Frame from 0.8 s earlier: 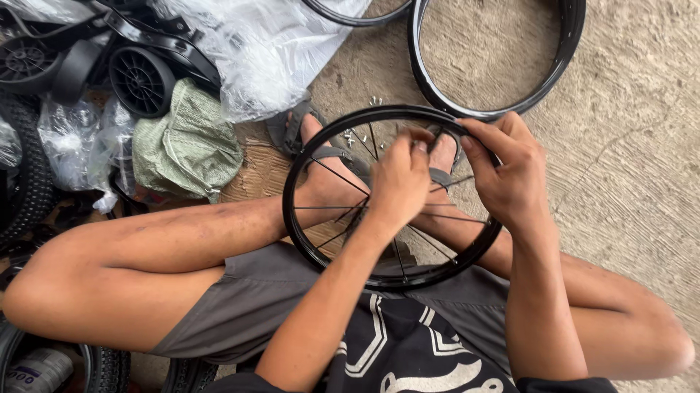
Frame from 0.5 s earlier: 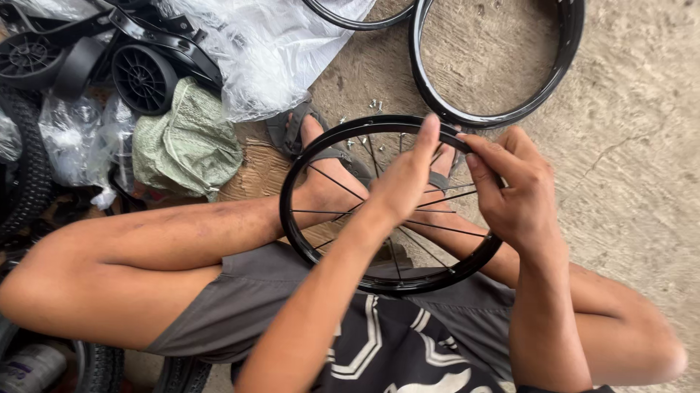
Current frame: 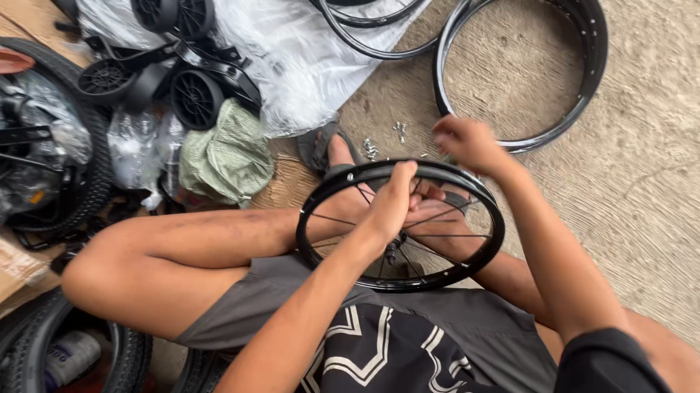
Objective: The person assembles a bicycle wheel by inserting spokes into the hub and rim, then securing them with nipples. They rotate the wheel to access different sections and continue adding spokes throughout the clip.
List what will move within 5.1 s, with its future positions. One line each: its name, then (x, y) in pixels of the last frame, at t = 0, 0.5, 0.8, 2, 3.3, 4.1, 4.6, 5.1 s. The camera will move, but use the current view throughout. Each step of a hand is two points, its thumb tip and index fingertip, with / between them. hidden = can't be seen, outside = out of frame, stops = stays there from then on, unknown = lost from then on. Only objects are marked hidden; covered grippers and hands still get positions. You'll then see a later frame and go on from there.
black spoked bicycle wheel: (399, 227) (397, 247) (390, 254) (373, 248) stops
left hand: (414, 166)/(435, 195) (391, 228)/(401, 251) (390, 251)/(401, 274) (411, 261)/(416, 253) (412, 262)/(413, 250) (411, 263)/(413, 256) stops
right hand: (436, 136)/(431, 127) (420, 155)/(418, 151) (429, 186)/(428, 177) (437, 276)/(408, 250) (438, 267)/(402, 242) (440, 274)/(404, 240) (439, 269)/(415, 244) (432, 272)/(406, 250)

